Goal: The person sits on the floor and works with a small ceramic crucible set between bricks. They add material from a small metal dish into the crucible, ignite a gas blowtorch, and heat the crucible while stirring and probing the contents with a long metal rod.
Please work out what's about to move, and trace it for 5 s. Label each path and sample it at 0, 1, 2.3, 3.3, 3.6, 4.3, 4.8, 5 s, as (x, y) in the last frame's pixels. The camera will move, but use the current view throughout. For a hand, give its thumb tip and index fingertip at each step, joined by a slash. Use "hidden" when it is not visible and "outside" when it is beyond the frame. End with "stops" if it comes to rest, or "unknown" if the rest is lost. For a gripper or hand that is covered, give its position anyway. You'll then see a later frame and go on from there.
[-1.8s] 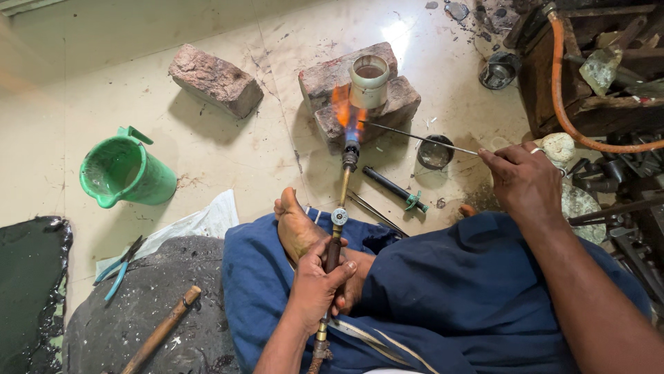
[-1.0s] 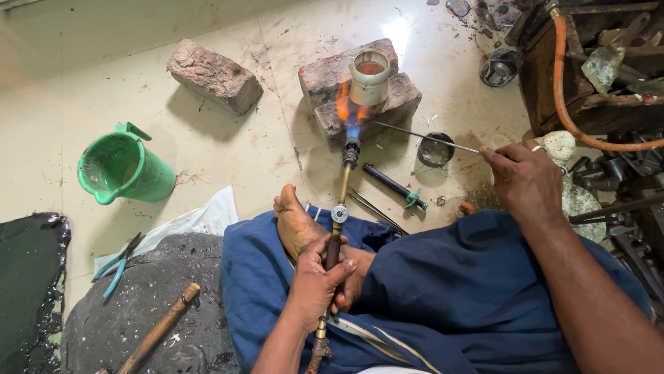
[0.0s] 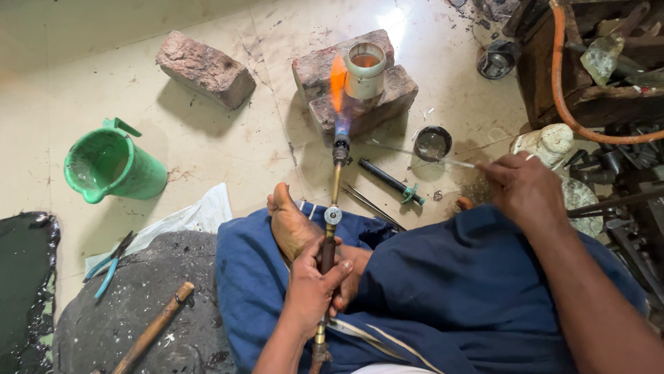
brass gas blowtorch: (333, 216) (334, 223) (329, 231) (340, 236) (334, 238) (332, 236) (314, 232) (315, 232)
long metal rod with looped end: (448, 161) (407, 196) stops
metal tweezers: (373, 207) hidden (450, 150) (455, 155) (449, 153) (454, 125) (394, 91) (391, 92)
left hand: (350, 263)/(342, 244) (351, 269)/(346, 247) (348, 276)/(340, 252) (353, 281)/(346, 255) (349, 285)/(343, 258) (349, 281)/(342, 255) (334, 275)/(329, 250) (334, 274)/(329, 249)
right hand: (487, 177)/(479, 167) (376, 196)/(380, 192) (463, 155)/(457, 151) (474, 165)/(468, 157) (466, 160)/(457, 156) (473, 139)/(468, 131) (427, 109)/(414, 95) (422, 108)/(407, 93)

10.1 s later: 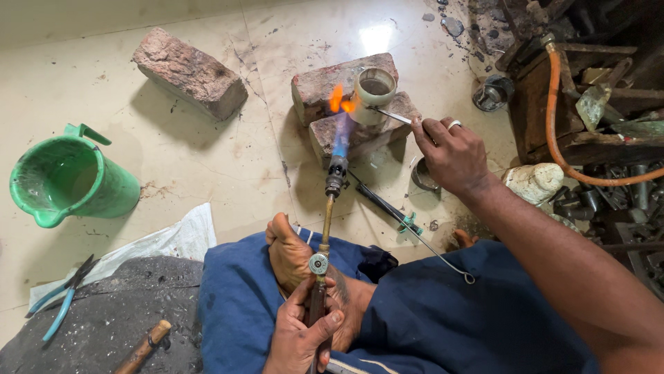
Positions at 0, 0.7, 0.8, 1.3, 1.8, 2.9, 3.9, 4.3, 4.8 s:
brass gas blowtorch: (320, 264) (319, 264) (319, 264) (320, 263) (306, 262) (298, 265) (290, 256) (290, 258) (311, 250)
metal tweezers: (402, 118) (401, 119) (401, 119) (451, 146) (395, 159) (397, 180) (375, 172) (374, 177) (359, 156)
left hand: (338, 315)/(332, 284) (337, 315)/(331, 284) (337, 314)/(331, 284) (338, 313)/(332, 283) (327, 312)/(322, 280) (321, 313)/(314, 283) (307, 305)/(301, 282) (307, 306)/(302, 281) (328, 301)/(320, 275)
right hand: (424, 133)/(415, 121) (425, 134)/(415, 121) (425, 133)/(415, 122) (467, 167)/(464, 158) (415, 176)/(413, 165) (408, 194)/(409, 185) (392, 180)/(382, 174) (389, 180)/(382, 177) (376, 167)/(371, 159)

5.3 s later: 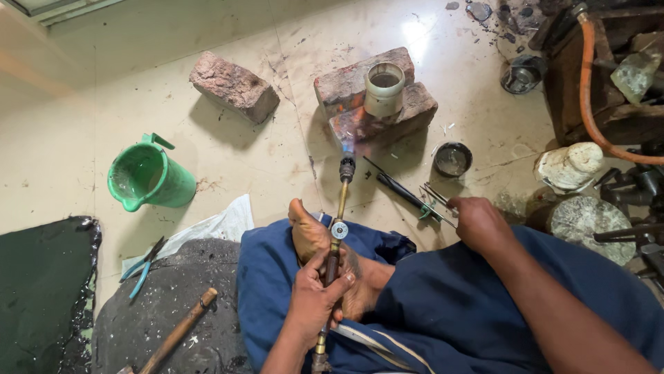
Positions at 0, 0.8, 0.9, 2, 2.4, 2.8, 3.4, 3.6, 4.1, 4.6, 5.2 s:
brass gas blowtorch: (338, 231) (330, 223) stops
long metal rod with looped end: (427, 207) (438, 199) (446, 195) (466, 179) (463, 169) (463, 169) (468, 166) (468, 166) (476, 173) (467, 169) (467, 169)
left hand: (352, 276)/(346, 254) (341, 272)/(339, 260) (342, 272)/(339, 261) (337, 268)/(332, 250) (340, 265)/(335, 239) stops
right hand: (463, 213)/(448, 199) (463, 211)/(455, 201) (469, 208)/(461, 197) (482, 193)/(480, 186) (484, 187)/(483, 183) (485, 186)/(483, 181) (488, 185)/(487, 181) stops

